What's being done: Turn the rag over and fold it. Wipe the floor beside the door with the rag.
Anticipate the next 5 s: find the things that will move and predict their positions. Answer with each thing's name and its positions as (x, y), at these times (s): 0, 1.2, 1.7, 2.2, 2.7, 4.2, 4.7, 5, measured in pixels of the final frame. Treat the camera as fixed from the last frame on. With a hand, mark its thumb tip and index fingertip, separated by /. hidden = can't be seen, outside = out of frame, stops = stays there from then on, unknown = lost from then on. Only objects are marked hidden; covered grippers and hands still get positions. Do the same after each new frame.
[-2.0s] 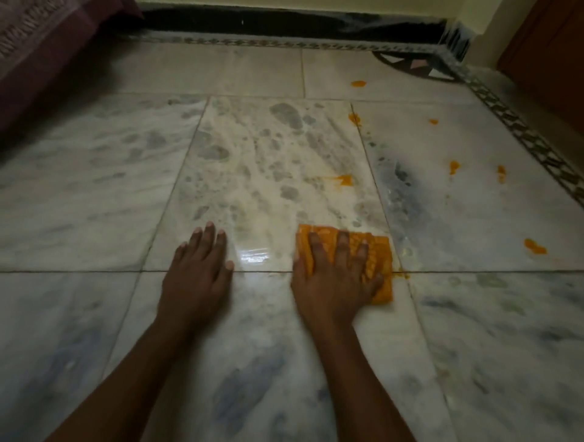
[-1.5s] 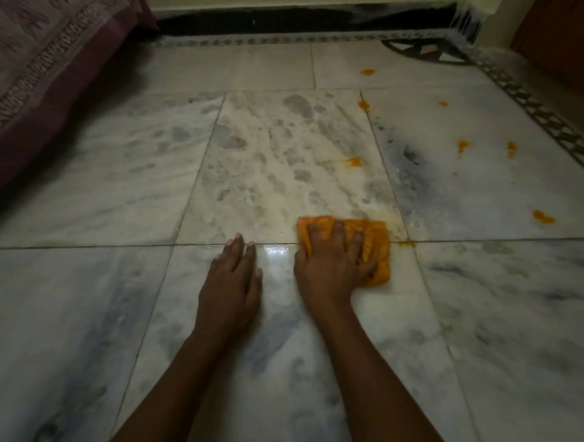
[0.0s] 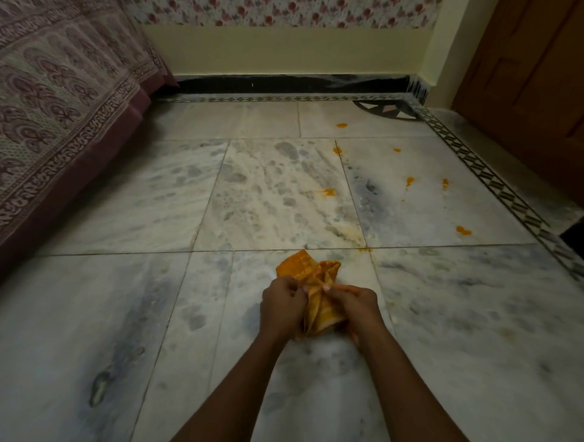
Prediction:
orange rag: (312, 292) (293, 303) (300, 304) (302, 305) (319, 281) (364, 240) (361, 277) (377, 291)
left hand: (306, 282)/(305, 291) (248, 299)/(256, 298) (266, 288)/(275, 268) (300, 276)/(289, 269) (340, 226)/(329, 235) (344, 241)/(347, 227) (296, 248)/(292, 233) (287, 239)/(283, 224)
right hand: (324, 288)/(325, 292) (321, 291)/(316, 282) (350, 279)/(355, 291) (355, 283)/(366, 307) (398, 271)/(344, 293) (398, 254)/(397, 243) (327, 255)/(358, 247) (350, 289)/(372, 265)

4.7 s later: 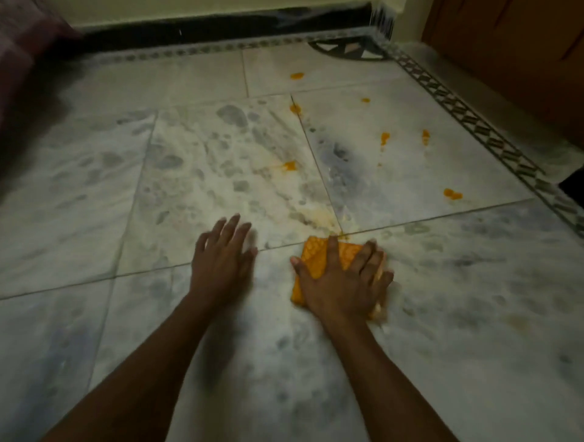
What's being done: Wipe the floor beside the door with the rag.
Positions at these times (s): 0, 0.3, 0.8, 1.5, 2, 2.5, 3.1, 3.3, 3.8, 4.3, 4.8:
orange rag: (338, 277) (359, 294) (371, 237) (284, 173) (271, 172) (280, 188) (304, 191) (319, 155) (278, 130) (281, 118) (274, 104)
left hand: (253, 251)/(246, 230) (239, 239)/(234, 218) (230, 194)/(216, 166) (233, 190)/(226, 173) (229, 190)/(223, 174) (229, 188)/(222, 173) (229, 189)/(221, 172) (229, 188)/(225, 180) (219, 137)/(211, 129) stops
right hand: (292, 257)/(330, 237) (326, 296)/(350, 258) (339, 232)/(367, 209) (256, 174)/(267, 154) (242, 174)/(249, 154) (253, 195)/(260, 172) (283, 196)/(292, 175) (291, 146)/(310, 138) (254, 124)/(269, 115) (257, 115)/(270, 106) (250, 101)/(262, 92)

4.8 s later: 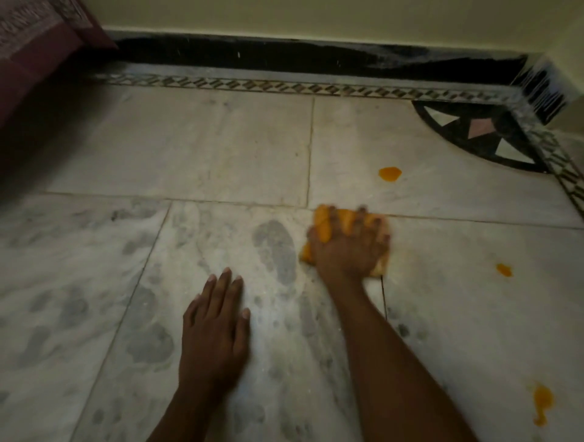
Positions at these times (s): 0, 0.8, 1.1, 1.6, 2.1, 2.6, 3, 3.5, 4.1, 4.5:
orange rag: (347, 241) (374, 248) (337, 270) (367, 271) (391, 225) (403, 192) (395, 190) (368, 171) (323, 142) (346, 147)
left hand: (243, 313)/(237, 279) (242, 312)/(235, 277) (243, 310)/(236, 277) (241, 312)/(236, 278) (282, 215)/(270, 195) stops
right hand: (310, 231)/(332, 209) (347, 233)/(369, 217) (315, 271)/(324, 242) (331, 272)/(360, 239) (365, 220)/(383, 195) (376, 176)/(399, 163) (372, 182)/(391, 163) (344, 159)/(360, 147) (297, 136)/(307, 123) (320, 132)/(335, 123)

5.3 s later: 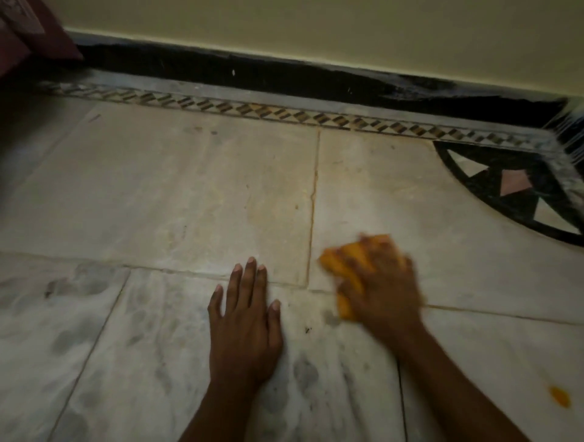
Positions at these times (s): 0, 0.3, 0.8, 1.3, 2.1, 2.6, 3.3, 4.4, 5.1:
orange rag: (367, 275) (347, 257) (392, 310) (445, 368) (511, 369) (547, 383) (558, 321) outside outside
left hand: (273, 304)/(260, 269) (269, 305)/(256, 271) (275, 306)/(261, 271) (282, 321)/(264, 283) (424, 370)/(409, 322) (417, 362)/(406, 319) (416, 361)/(406, 316) outside/(448, 386) outside
right hand: (340, 279)/(339, 249) (317, 255)/(323, 230) (355, 314)/(362, 278) (403, 376)/(408, 319) (469, 370)/(471, 324) (508, 391)/(511, 341) (510, 291)/(534, 275) outside outside

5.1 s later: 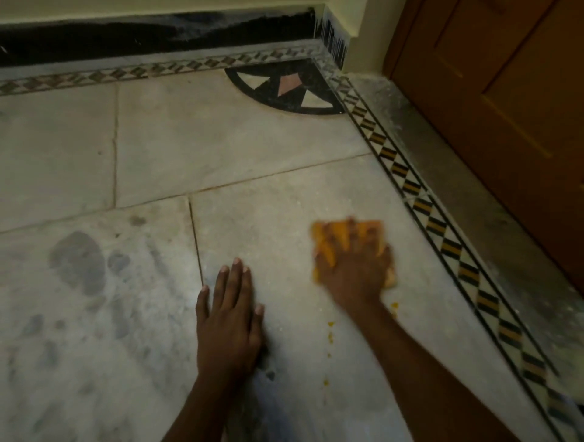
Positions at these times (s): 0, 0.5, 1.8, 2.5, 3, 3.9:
orange rag: (352, 254) (364, 265) (383, 360) (382, 427) (414, 437) outside
left hand: (257, 306)/(244, 268) (259, 303)/(245, 267) (264, 335)/(247, 295) outside/(262, 406) outside/(265, 411) outside
right hand: (320, 253)/(330, 228) (329, 265)/(338, 236) (346, 361)/(356, 319) (336, 434)/(344, 385) (368, 429)/(387, 384) (410, 431)/(442, 397)

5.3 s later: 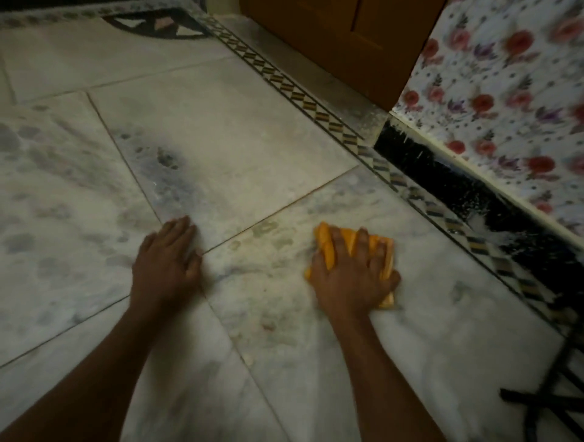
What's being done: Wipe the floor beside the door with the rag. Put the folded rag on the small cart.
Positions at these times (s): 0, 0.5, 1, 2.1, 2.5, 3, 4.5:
orange rag: (352, 265) (314, 246) (242, 235) hidden hidden hidden hidden
left hand: (198, 252)/(189, 226) (163, 299)/(161, 260) (103, 328)/(71, 291) unknown
right hand: (319, 253)/(338, 228) (272, 232)/(296, 212) (196, 234)/(215, 208) unknown

